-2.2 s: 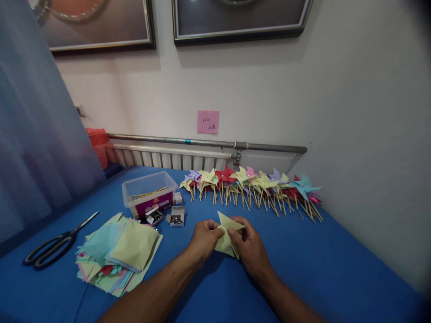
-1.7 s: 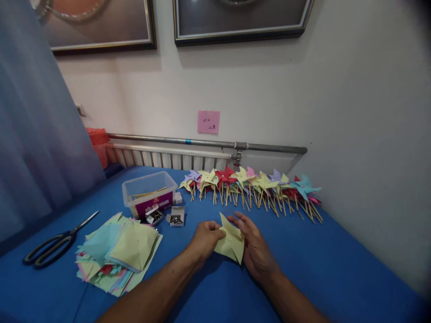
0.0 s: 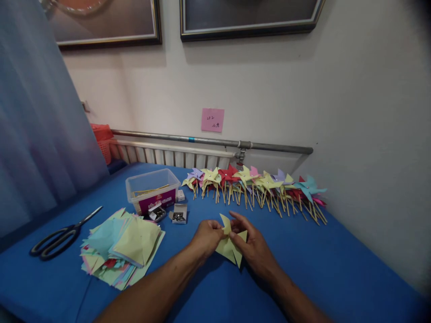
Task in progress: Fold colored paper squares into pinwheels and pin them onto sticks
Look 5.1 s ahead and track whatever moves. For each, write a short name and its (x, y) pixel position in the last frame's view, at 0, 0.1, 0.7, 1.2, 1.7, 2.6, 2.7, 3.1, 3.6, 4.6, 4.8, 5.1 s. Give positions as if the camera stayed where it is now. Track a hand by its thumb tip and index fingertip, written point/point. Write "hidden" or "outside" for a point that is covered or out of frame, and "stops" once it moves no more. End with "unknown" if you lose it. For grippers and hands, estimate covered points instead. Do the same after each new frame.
right hand: (230, 231)/(228, 213) (231, 232)/(225, 216) (231, 232)/(228, 221) (234, 231)/(228, 220) (233, 233)/(226, 219) (232, 234)/(226, 222) (233, 235)/(226, 222) (233, 236)/(226, 224) (234, 240)/(227, 218) (233, 232)/(229, 229) stops

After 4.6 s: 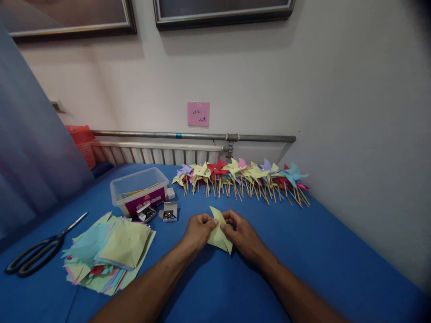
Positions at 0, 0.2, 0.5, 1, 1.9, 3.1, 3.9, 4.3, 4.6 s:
pale yellow paper pinwheel: (220, 231) (220, 231) (220, 231) (219, 230) (214, 223) (208, 220) (215, 226) stops
left hand: (220, 219)/(213, 225) (221, 221)/(214, 227) (222, 221)/(214, 226) (221, 220)/(214, 225) (212, 216)/(207, 217) unknown
right hand: (221, 224)/(218, 221) (221, 224)/(218, 221) (222, 222)/(219, 219) (222, 224)/(219, 220) (228, 213)/(226, 203) (219, 222)/(214, 222) (218, 219)/(224, 226) stops

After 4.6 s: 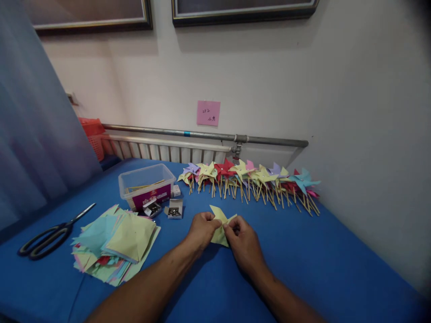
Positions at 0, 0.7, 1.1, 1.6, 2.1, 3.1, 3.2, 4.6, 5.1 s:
pale yellow paper pinwheel: (222, 226) (221, 227) (220, 225) (220, 224) (212, 217) (215, 214) (216, 214) (219, 216) (220, 217)
left hand: (221, 222)/(217, 224) (222, 222)/(216, 224) (220, 220)/(215, 222) (221, 219)/(216, 222) (213, 211)/(206, 213) (216, 214)/(208, 218) (216, 215)/(209, 219) (218, 215)/(212, 221) (219, 217)/(211, 222)
right hand: (225, 222)/(229, 230) (224, 221)/(229, 228) (226, 218)/(228, 225) (226, 218)/(228, 223) (222, 227)/(223, 209) (216, 226)/(216, 231) (217, 224)/(217, 230) (222, 224)/(225, 231) (225, 223)/(227, 233)

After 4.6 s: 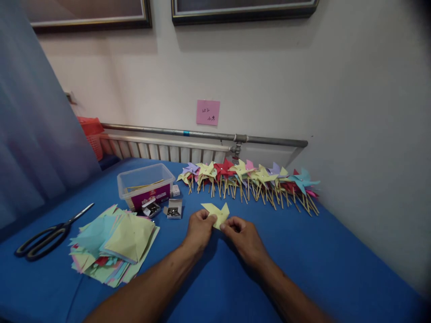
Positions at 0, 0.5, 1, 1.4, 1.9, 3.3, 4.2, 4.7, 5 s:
left hand: (218, 215)/(211, 221) (219, 216)/(211, 222) (218, 216)/(211, 221) (218, 217)/(211, 222) (219, 217)/(211, 222) (224, 220)/(221, 225) stops
right hand: (222, 224)/(225, 231) (224, 223)/(227, 233) (223, 221)/(226, 232) (222, 222)/(222, 230) (221, 222)/(222, 231) (222, 218)/(221, 219) (223, 219)/(222, 219) stops

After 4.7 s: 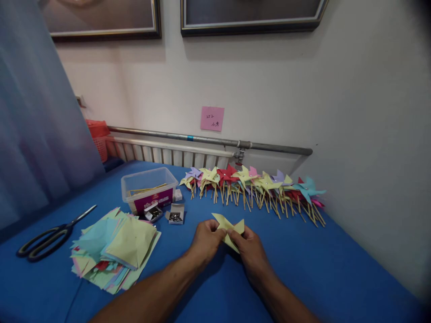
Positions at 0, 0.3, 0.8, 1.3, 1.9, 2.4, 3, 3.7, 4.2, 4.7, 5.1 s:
left hand: (227, 230)/(223, 234) (226, 229)/(223, 234) (226, 229)/(222, 234) (227, 229)/(222, 234) (227, 230)/(222, 233) (228, 227)/(222, 232) (175, 213)/(176, 214) (180, 213)/(181, 214) (175, 215)/(175, 217) (176, 212)/(178, 215) (190, 216)/(193, 219)

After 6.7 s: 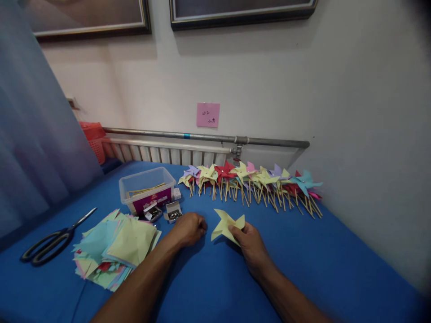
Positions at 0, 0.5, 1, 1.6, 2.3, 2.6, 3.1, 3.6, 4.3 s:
left hand: (201, 231)/(206, 232) (200, 227)/(202, 230) (198, 224)/(199, 227) (220, 227)/(224, 228) stops

